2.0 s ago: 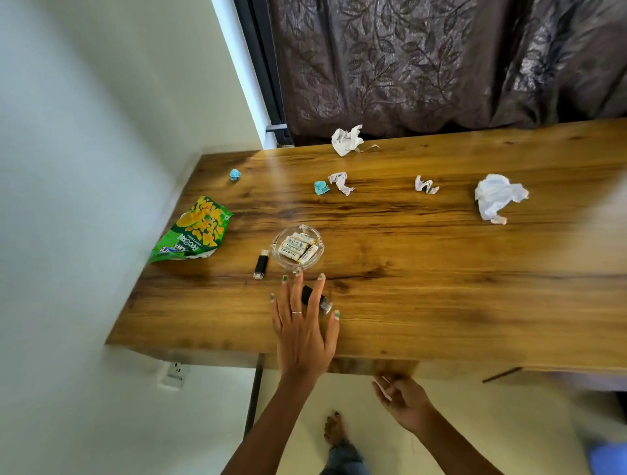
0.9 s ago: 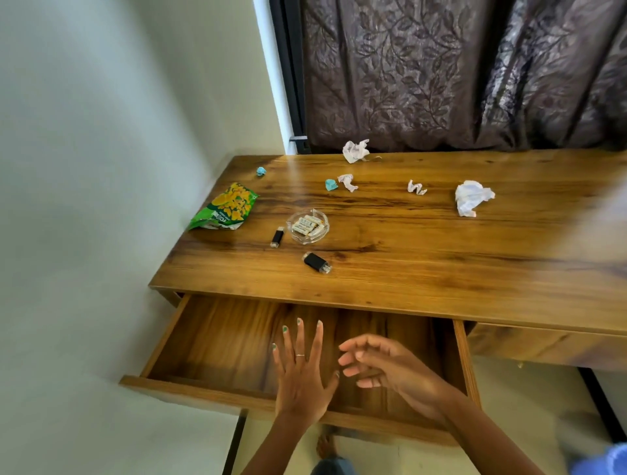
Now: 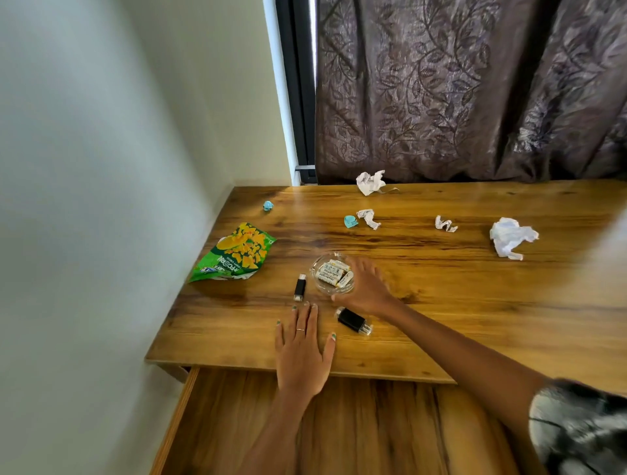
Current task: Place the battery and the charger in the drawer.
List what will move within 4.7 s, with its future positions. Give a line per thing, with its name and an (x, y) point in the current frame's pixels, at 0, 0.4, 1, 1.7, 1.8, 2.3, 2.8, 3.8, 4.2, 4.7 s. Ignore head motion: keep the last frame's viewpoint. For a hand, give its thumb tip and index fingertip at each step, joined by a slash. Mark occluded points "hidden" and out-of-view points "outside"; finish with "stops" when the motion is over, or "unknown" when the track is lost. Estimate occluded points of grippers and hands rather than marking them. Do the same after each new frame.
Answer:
glass bowl of batteries: (333, 273) (331, 272) (416, 363) (466, 460) (469, 464) outside stops
wide black USB charger: (354, 320) (354, 320) (354, 320) (354, 320) (354, 320) (354, 320) (354, 320) (321, 406) (314, 431) (334, 425)
slim black USB stick: (300, 287) (300, 287) (300, 287) (300, 287) (300, 287) (300, 287) (300, 287) (300, 287) (298, 286) (337, 342)
left hand: (331, 330)/(313, 311) (329, 329)/(312, 312) (330, 335)/(310, 307) (414, 445)/(421, 413) (419, 463)/(423, 419) outside/(413, 427) (405, 441)/(404, 399) (323, 392)/(338, 384) (315, 417)/(331, 408) (329, 405)/(349, 407)
right hand: (329, 298)/(345, 256) (311, 292)/(335, 248) (394, 395)/(417, 323) outside/(463, 415) outside/(452, 418) outside/(473, 435) (425, 398)/(419, 385) (312, 331)/(308, 323) (285, 306)/(288, 283) (352, 358)/(332, 346)

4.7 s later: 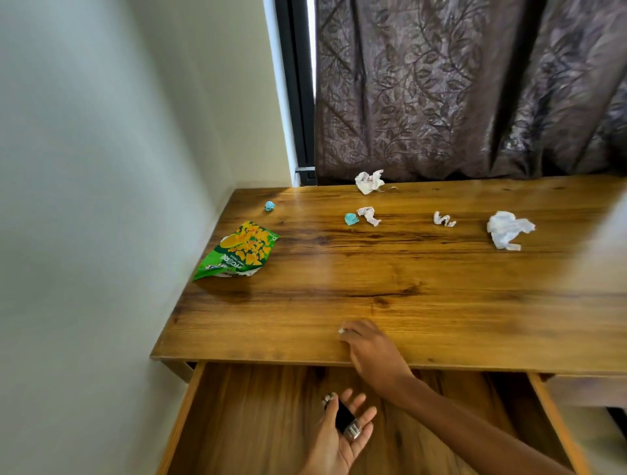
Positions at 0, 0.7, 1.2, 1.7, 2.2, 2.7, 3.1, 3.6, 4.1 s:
wide black USB charger: (342, 416) (426, 464) (429, 467) (431, 469) (426, 464) (408, 470) outside outside outside
slim black USB stick: (343, 334) outside (458, 474) outside (444, 467) (423, 471) outside outside outside
left hand: (337, 395)/(357, 396) (430, 451)/(429, 438) (429, 463)/(419, 419) outside/(418, 430) outside/(420, 424) outside/(408, 424) outside/(409, 438) outside/(420, 435) outside/(444, 441)
right hand: (358, 349)/(338, 337) outside/(454, 455) (456, 472)/(443, 452) outside/(447, 440) outside/(432, 434) outside/(409, 430) outside/(410, 436) outside/(426, 433) (469, 468)/(447, 426)

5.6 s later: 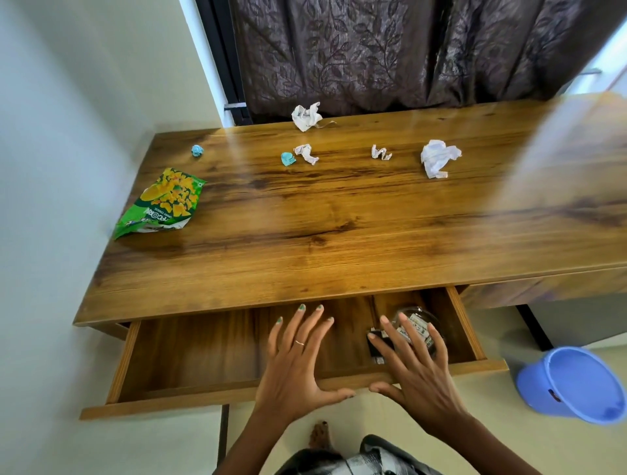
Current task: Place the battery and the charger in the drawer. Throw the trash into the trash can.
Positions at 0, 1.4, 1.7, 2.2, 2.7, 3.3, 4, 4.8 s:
wooden desk drawer: (292, 355) (276, 317) (276, 317) hidden hidden hidden hidden hidden
dark foil wrapper: outside outside outside outside outside outside outside (464, 189)
left hand: (359, 392)/(332, 321) (330, 303)/(327, 277) (342, 300)/(332, 274) (439, 238)/(429, 216) (537, 226)/(531, 208) (533, 218)/(531, 197) (537, 213)/(532, 193) (456, 176)/(462, 183)
right hand: (368, 382)/(375, 336) (364, 297)/(364, 279) (365, 299)/(363, 281) (460, 232)/(451, 221) (611, 191)/outside outside outside (484, 192)/(477, 194)

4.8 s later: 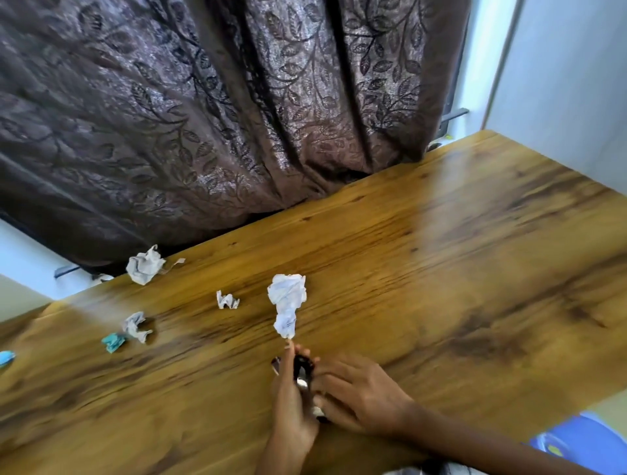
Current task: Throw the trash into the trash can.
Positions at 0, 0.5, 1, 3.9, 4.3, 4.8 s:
dark foil wrapper: (300, 372) (276, 379) (267, 381) (351, 428) (622, 455) outside
large crumpled white paper: (287, 301) (284, 303) (283, 353) (390, 376) (580, 409) outside
left hand: (295, 343)/(305, 350) (259, 359)/(271, 345) (248, 358)/(273, 342) unknown
right hand: (315, 388)/(312, 383) (279, 326)/(277, 287) (299, 372)/(295, 355) (337, 423)/(394, 371) (591, 436)/outside outside

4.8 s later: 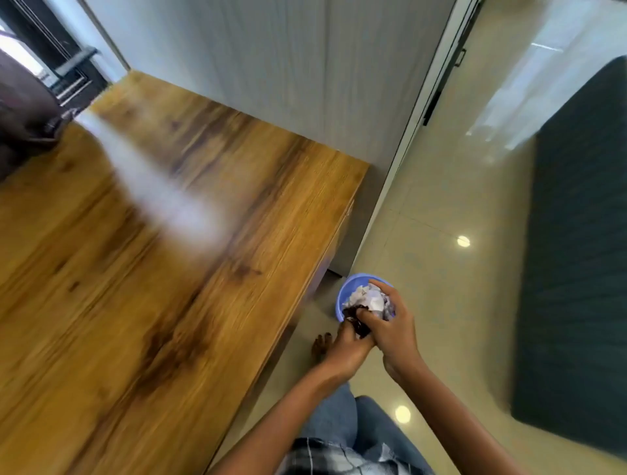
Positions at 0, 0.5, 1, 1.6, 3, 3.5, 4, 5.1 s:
dark foil wrapper: (357, 318) (405, 306) (387, 297) hidden (347, 356) (368, 322) (385, 315) hidden
large crumpled white paper: (370, 300) (394, 308) (381, 303) (366, 309) (366, 309) (366, 309) (366, 309) hidden
left hand: (386, 326)/(375, 310) (375, 320)/(377, 319) (373, 319)/(369, 317) (369, 309)/(361, 308) (344, 399)/(343, 395) (367, 356)/(363, 349) (383, 361)/(371, 351) outside
right hand: (360, 315)/(366, 286) (396, 307)/(397, 292) (379, 297)/(386, 286) (380, 296)/(385, 288) (346, 357)/(350, 362) (375, 338)/(372, 325) (423, 339)/(413, 320) outside

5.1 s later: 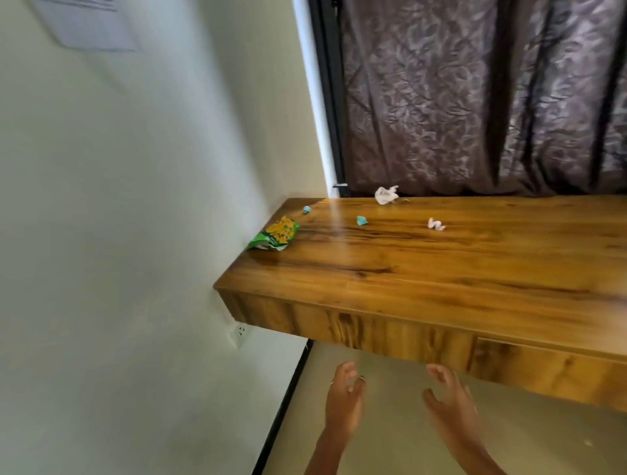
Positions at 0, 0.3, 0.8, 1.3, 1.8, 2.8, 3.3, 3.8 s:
small twisted white paper scrap: (436, 224) (436, 224) (436, 224) (425, 221) (378, 209) (340, 216) hidden hidden
crumpled teal paper: (362, 220) (362, 220) (362, 220) (362, 220) (359, 217) (342, 213) hidden hidden
crumpled white paper ball: (386, 195) (386, 195) (386, 195) (386, 195) (386, 195) (382, 195) (332, 205) (323, 223)
left hand: (363, 380)/(358, 365) (330, 305)/(330, 291) (333, 248)/(335, 243) (357, 218)/(350, 213) (360, 215)/(362, 209) (336, 203)/(346, 203) (329, 201)/(342, 203) (316, 211)/(321, 211)
right hand: (424, 394)/(426, 371) (359, 297)/(360, 283) (385, 240)/(391, 227) (423, 229)/(420, 220) (375, 208)/(377, 201) (380, 202)/(377, 190) (330, 197)/(324, 194) (306, 208)/(302, 207)

